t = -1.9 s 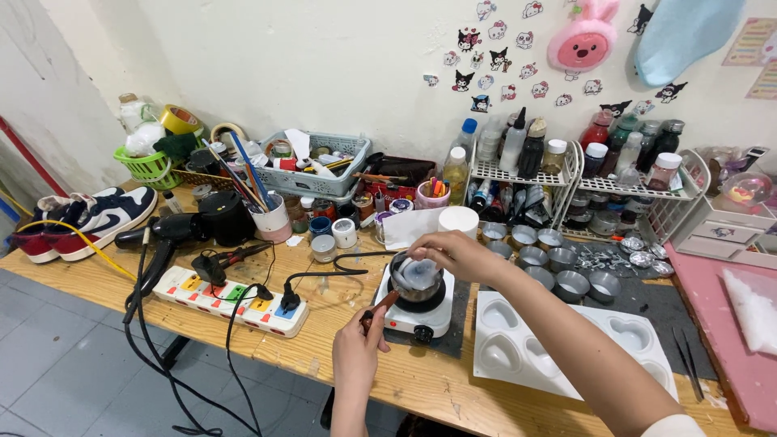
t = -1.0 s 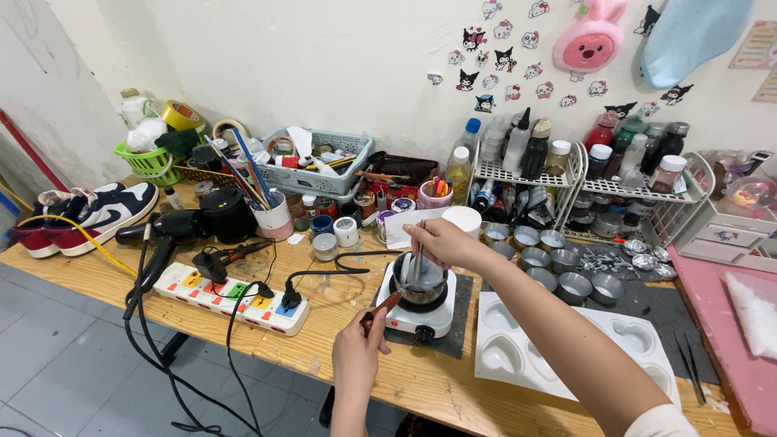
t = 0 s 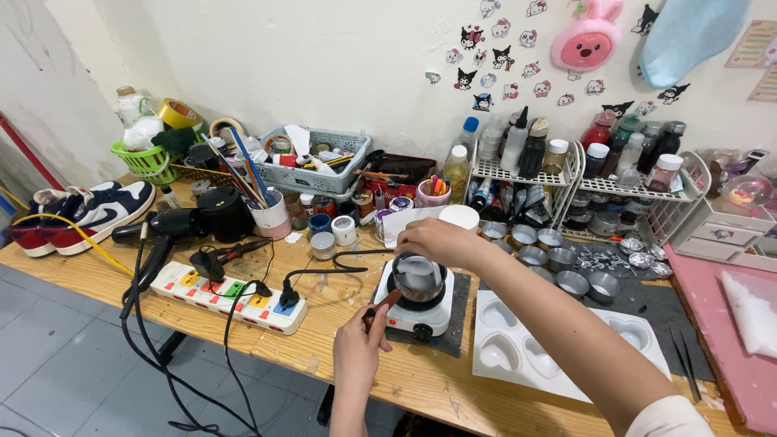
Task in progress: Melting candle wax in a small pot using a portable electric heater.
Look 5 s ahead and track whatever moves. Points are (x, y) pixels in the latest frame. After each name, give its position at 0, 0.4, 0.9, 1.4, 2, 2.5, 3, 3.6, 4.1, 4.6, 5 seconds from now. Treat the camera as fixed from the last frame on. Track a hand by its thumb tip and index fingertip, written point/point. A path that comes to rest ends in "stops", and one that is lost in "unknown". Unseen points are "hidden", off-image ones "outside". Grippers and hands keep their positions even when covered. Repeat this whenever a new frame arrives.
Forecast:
metal spoon: (399, 257) (400, 256) (420, 247) (428, 256) (401, 249) (414, 250) (419, 250) (423, 255) (432, 251) (412, 247) (413, 247)
right hand: (402, 251)/(401, 248) (398, 238)/(406, 246) (421, 216)/(415, 248) (411, 248)/(421, 247) (401, 234)/(414, 241) (406, 216)/(414, 246) (413, 228)/(419, 247) (408, 226)/(423, 247) (414, 234)/(414, 232) (413, 244)/(418, 243) (423, 256)/(420, 250)

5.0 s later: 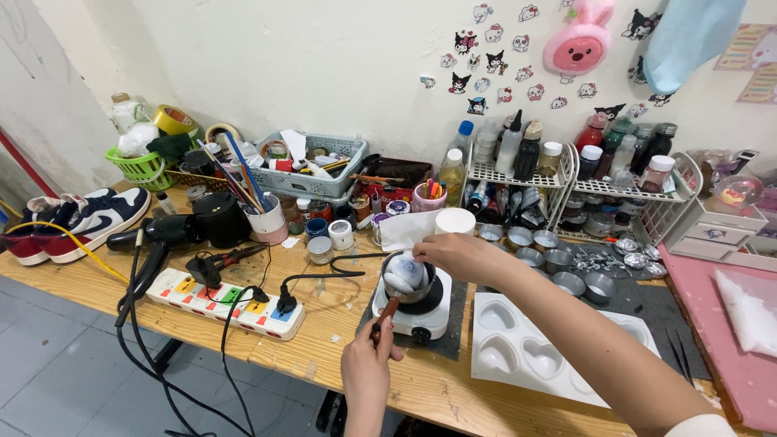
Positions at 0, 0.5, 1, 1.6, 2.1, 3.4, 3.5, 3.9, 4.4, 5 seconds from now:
metal spoon: (412, 255) (414, 252) (436, 245) (431, 249) (429, 260) (428, 259) (424, 267) (427, 262) (430, 261) (422, 260)
right hand: (421, 264)/(418, 258) (418, 255)/(422, 250) (439, 233)/(444, 231) (435, 249)/(439, 244) (439, 252)/(438, 248) (445, 279)/(441, 269) (442, 277)/(439, 269) (445, 279)/(441, 269) (446, 274)/(442, 265) (439, 266)/(437, 259)

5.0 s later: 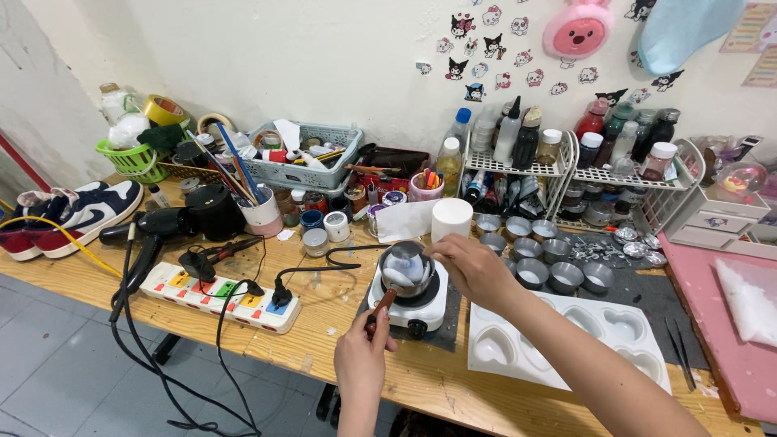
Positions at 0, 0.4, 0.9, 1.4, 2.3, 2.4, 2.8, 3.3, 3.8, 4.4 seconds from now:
metal spoon: (416, 251) (418, 264) (429, 249) (411, 266) (434, 253) (431, 251) (430, 251) (420, 279) (428, 254) (419, 252)
right hand: (435, 257)/(432, 250) (427, 263)/(424, 259) (456, 237)/(445, 243) (425, 279)/(423, 269) (449, 264)/(449, 255) (451, 261)/(450, 254) (451, 261)/(450, 253) (436, 284)/(435, 277) (447, 270)/(441, 262) (420, 254)/(427, 251)

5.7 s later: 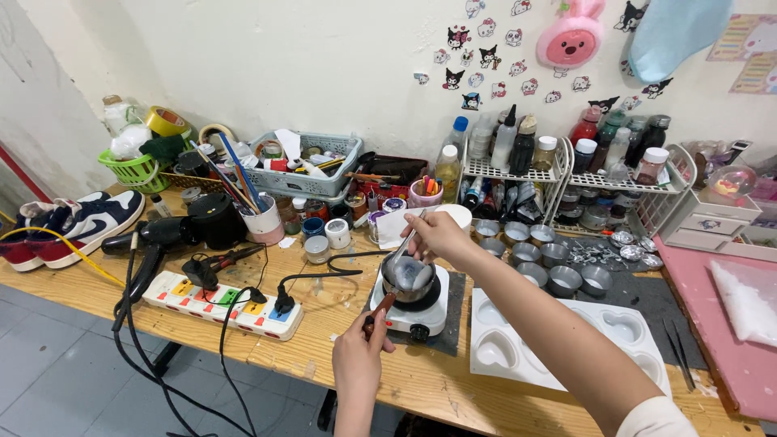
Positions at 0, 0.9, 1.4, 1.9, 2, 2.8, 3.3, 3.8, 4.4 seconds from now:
metal spoon: (404, 244) (430, 258) (405, 260) (411, 260) (411, 260) (427, 250) (446, 244) (442, 248) (451, 249)
right hand: (409, 216)/(406, 239) (413, 236)/(426, 247) (412, 253)/(416, 252) (420, 267)/(417, 263) (423, 266)/(419, 262) (442, 251)/(439, 245) (450, 229)/(455, 238) (453, 234)/(453, 239) (477, 237)/(465, 246)

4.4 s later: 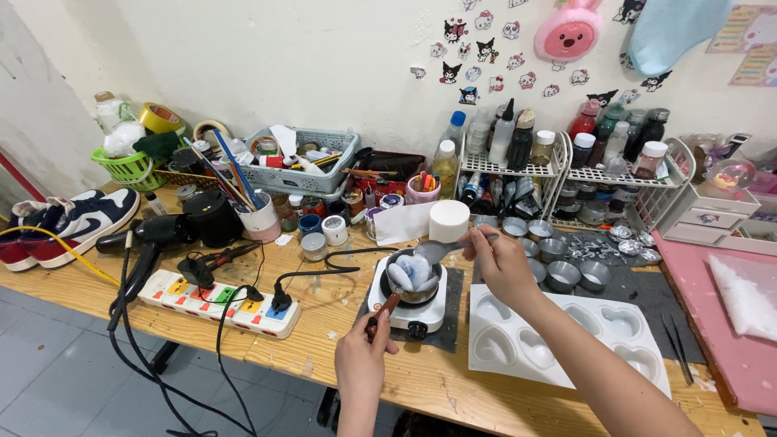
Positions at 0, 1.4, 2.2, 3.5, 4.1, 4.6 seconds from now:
metal spoon: (449, 248) (431, 264) (417, 280) (461, 265) (475, 266) (462, 264)
left hand: (388, 316)/(387, 321) (389, 314)/(388, 322) (390, 316)/(388, 318) (348, 269)/(354, 294) (349, 273)/(357, 287) (349, 277)/(359, 295)
right hand: (475, 236)/(463, 244) (450, 272)/(448, 264) (426, 280)/(427, 274) (488, 272)/(477, 268) (515, 273)/(501, 268) (491, 271)/(482, 264)

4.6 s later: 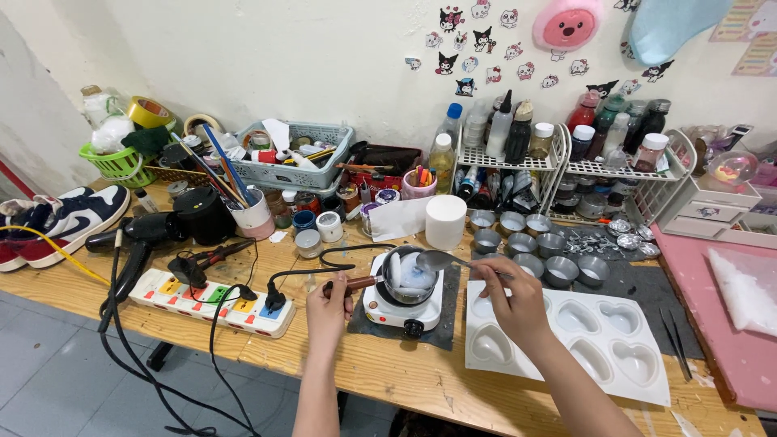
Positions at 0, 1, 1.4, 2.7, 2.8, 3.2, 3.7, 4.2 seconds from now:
metal spoon: (456, 261) (426, 247) (415, 249) (404, 237) (401, 235) (414, 241) (391, 255) (391, 256)
left hand: (343, 274)/(353, 292) (359, 293)/(369, 314) (362, 298)/(372, 314) (364, 299)/(372, 323) (362, 299)/(372, 323) stops
right hand: (486, 268)/(477, 261) (434, 252)/(437, 246) (431, 259)/(431, 250) (427, 208)/(414, 230) (426, 207)/(414, 228) (433, 234)/(428, 229) (400, 266)/(410, 259) (404, 272)/(406, 262)

